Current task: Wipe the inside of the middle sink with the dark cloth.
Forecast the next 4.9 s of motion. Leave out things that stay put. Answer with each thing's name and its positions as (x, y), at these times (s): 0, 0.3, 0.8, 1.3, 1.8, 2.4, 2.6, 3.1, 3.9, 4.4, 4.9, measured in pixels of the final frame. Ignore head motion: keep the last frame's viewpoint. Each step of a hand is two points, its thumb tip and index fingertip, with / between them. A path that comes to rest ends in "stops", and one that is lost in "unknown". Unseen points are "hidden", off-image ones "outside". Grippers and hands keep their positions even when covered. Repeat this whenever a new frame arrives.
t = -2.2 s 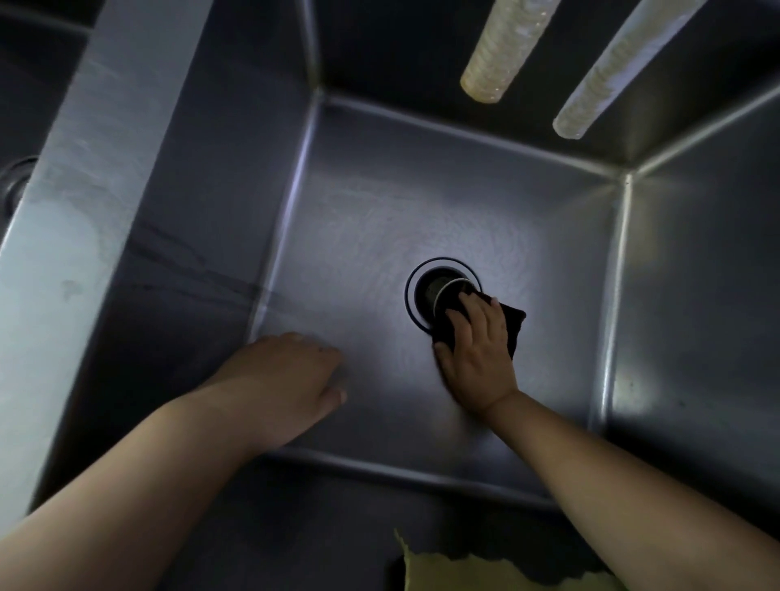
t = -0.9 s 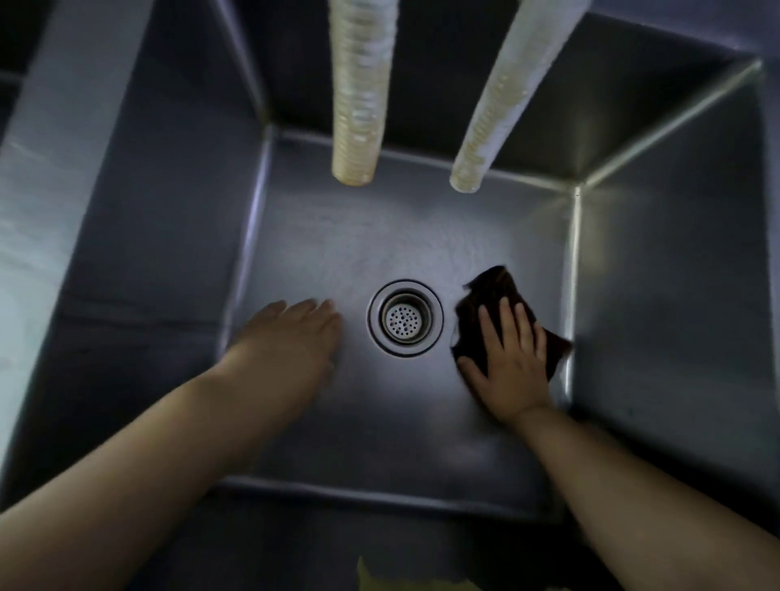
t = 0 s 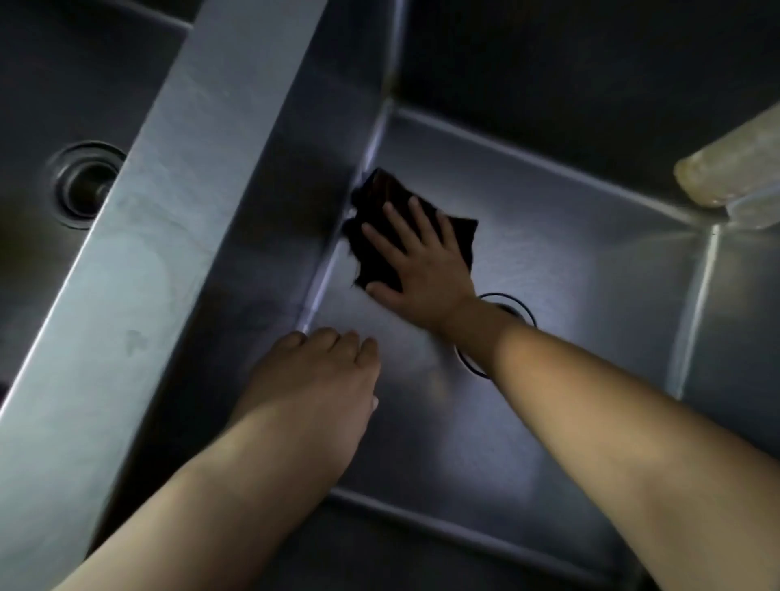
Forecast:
dark brown cloth: (405, 236) (478, 177) (400, 380) (420, 379) (502, 210) (378, 438) (454, 460) (413, 271) (585, 357) (413, 377) (517, 194)
left hand: (390, 371)/(391, 317) (385, 374)/(385, 327) (336, 386)/(348, 360) (284, 300)/(286, 309) (263, 296)/(273, 310) (254, 291)/(266, 313) (256, 289)/(266, 313) (266, 282)/(272, 320) (258, 299)/(274, 331) (262, 300)/(273, 331) (264, 301)/(268, 334)
right hand: (372, 282)/(372, 226) (435, 199)/(449, 149) (366, 427)/(349, 371) (401, 433)/(385, 378) (451, 223)/(481, 179) (373, 494)/(340, 448) (450, 518)/(415, 467) (391, 319)/(381, 268) (544, 389)/(559, 336) (399, 436)/(371, 380) (480, 219)/(492, 171)

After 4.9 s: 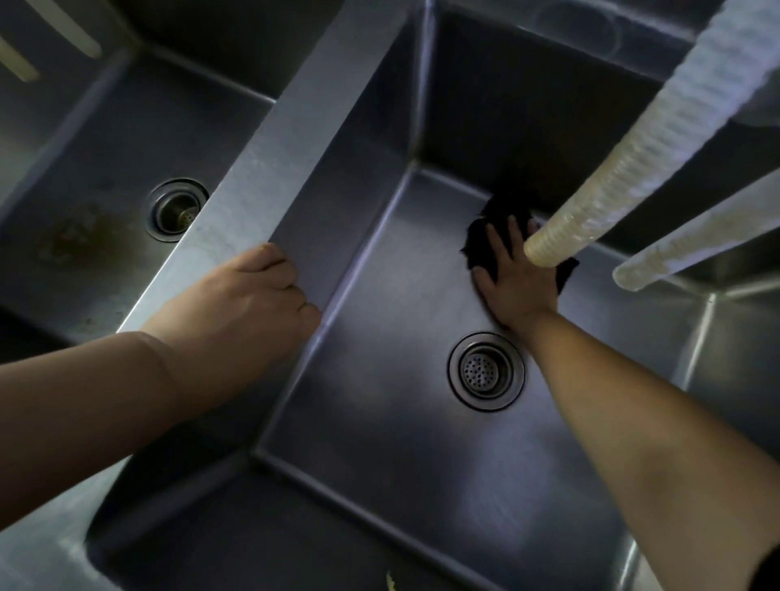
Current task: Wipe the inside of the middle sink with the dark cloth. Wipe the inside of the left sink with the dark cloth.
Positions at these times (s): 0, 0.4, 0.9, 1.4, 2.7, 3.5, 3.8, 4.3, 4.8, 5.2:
dark brown cloth: (512, 247) (614, 335) (522, 480) (537, 481) hidden outside outside (50, 250) (124, 117) (58, 220)
left hand: (276, 305)/(276, 330) (278, 313)/(281, 329) (273, 313)/(276, 332) (240, 340)/(263, 344) unknown
right hand: (477, 265)/(493, 226) (570, 333)/(599, 305) (498, 528)/(487, 470) (550, 499)/(532, 429) unknown

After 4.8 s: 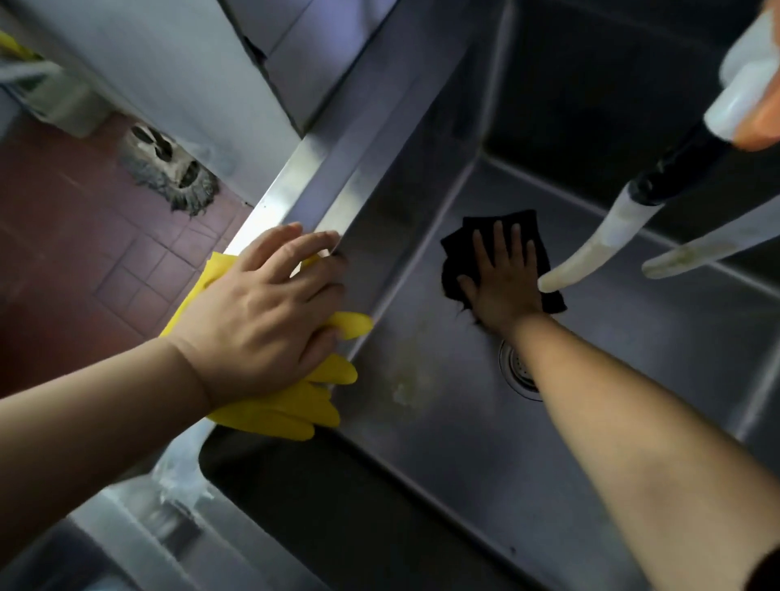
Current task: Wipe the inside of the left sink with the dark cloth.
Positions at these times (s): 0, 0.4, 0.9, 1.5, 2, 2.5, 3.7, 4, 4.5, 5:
dark brown cloth: (500, 261) (427, 371) (388, 410) (445, 276) (420, 369) (459, 301) (691, 383) (547, 446) (524, 299) (577, 429)
left hand: (340, 319)/(334, 290) (340, 318)/(328, 301) (334, 313)/(325, 313) (331, 311)/(322, 313) (350, 329)/(347, 274) (414, 324)/(410, 310) (406, 351)/(412, 328) (421, 343)/(424, 320) (424, 329)/(430, 309) (425, 329)/(431, 314)
right hand: (463, 274)/(479, 231) (399, 404)/(396, 359) (367, 449)/(352, 428) (422, 307)/(407, 276) (387, 398)/(385, 360) (416, 324)/(420, 278) (656, 361)/(708, 341) (501, 443)/(537, 402) (489, 292)/(517, 255) (534, 414)/(577, 382)

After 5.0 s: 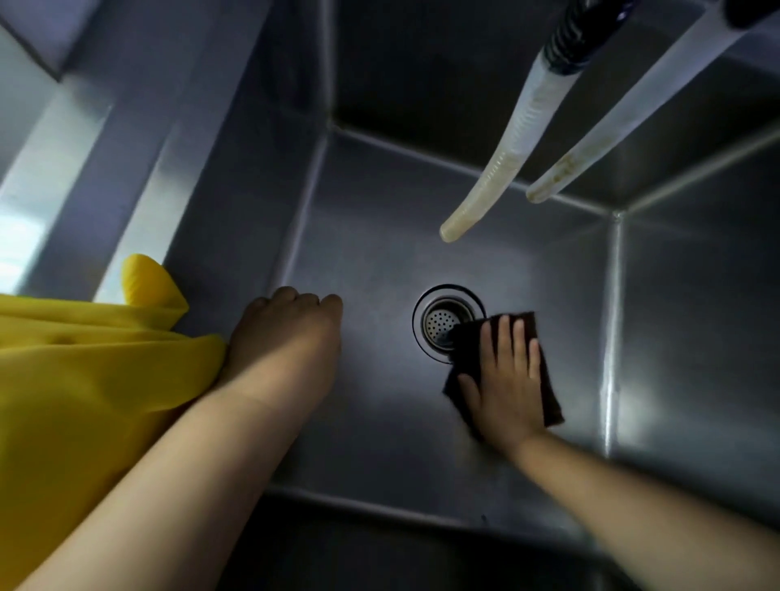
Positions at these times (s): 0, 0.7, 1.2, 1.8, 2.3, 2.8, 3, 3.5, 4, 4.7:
dark brown cloth: (502, 372) (484, 436) (514, 417) (370, 470) (555, 557) (420, 586) (403, 585) outside outside (516, 344)
left hand: (333, 322)/(334, 302) (356, 370)/(358, 307) (343, 368)/(347, 311) (328, 363)/(329, 320) (330, 373)/(328, 342) (343, 381)/(339, 353) (339, 393)/(333, 364) (356, 409)/(352, 386) (388, 415)/(393, 386) (431, 441)/(410, 324)
right hand: (463, 373)/(488, 328) (470, 477)/(438, 420) (475, 449)/(480, 383) (344, 490)/(318, 484) (544, 568)/(510, 541) outside/(361, 557) outside/(343, 560) outside/(489, 589) (610, 589)/(587, 589) (483, 370)/(494, 315)

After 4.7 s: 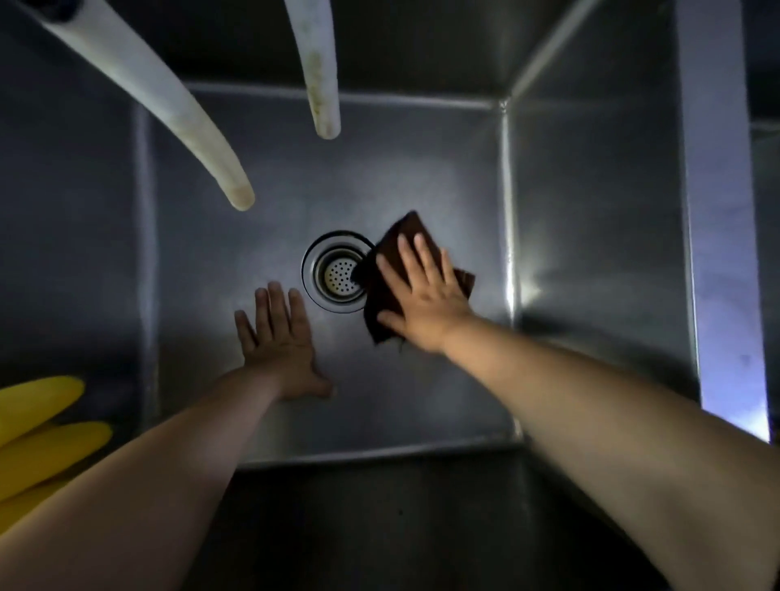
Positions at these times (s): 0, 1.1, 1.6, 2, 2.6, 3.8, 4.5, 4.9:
dark brown cloth: (408, 278) (473, 293) (439, 138) (366, 200) (307, 179) (341, 258) (228, 188) (203, 153)
left hand: (337, 392)/(285, 288) (341, 393)/(288, 286) (341, 386)/(287, 284) (340, 385)/(288, 282) (336, 386)/(289, 285) (328, 386)/(278, 287) stops
right hand: (380, 312)/(382, 253) (416, 291)/(483, 260) (383, 147)/(437, 101) (336, 239)/(337, 179) (267, 219)/(265, 158) (320, 296)/(309, 250) (191, 220)/(186, 160) (188, 184)/(166, 123)

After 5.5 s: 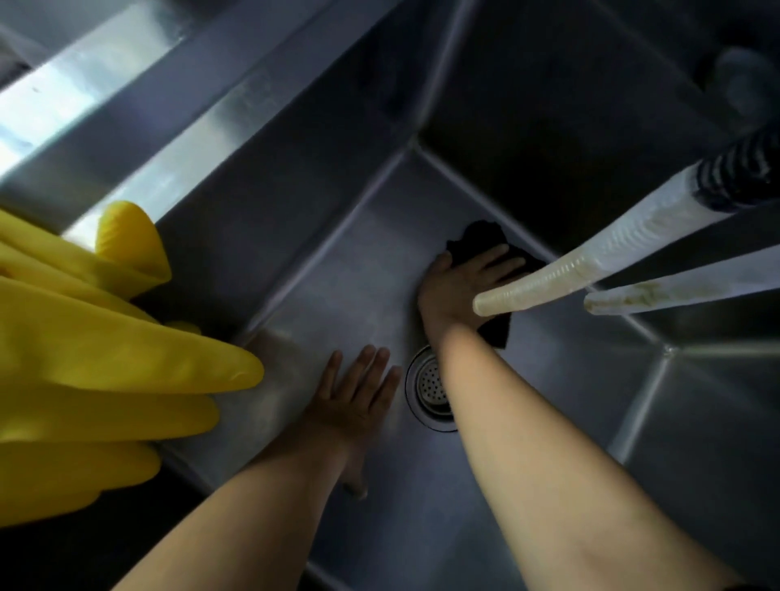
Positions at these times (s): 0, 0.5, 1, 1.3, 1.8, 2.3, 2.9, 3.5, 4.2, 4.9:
dark brown cloth: (490, 275) (449, 210) (579, 314) (602, 405) (558, 402) (451, 307) (550, 500) (382, 335) (255, 425) (473, 549)
left hand: (363, 483)/(393, 362) (365, 482)/(393, 361) (368, 487)/(395, 363) (366, 489)/(395, 364) (366, 490)/(395, 366) (368, 493)/(399, 368) (387, 577)/(400, 471) outside outside outside
right hand: (448, 258)/(503, 247) (420, 220)/(433, 170) (547, 320)/(579, 282) (562, 397)/(615, 382) (517, 379)/(574, 364) (421, 323)/(430, 274) (494, 502)/(542, 449) (336, 376)/(354, 308) (202, 472)/(186, 415) outside/(443, 526)

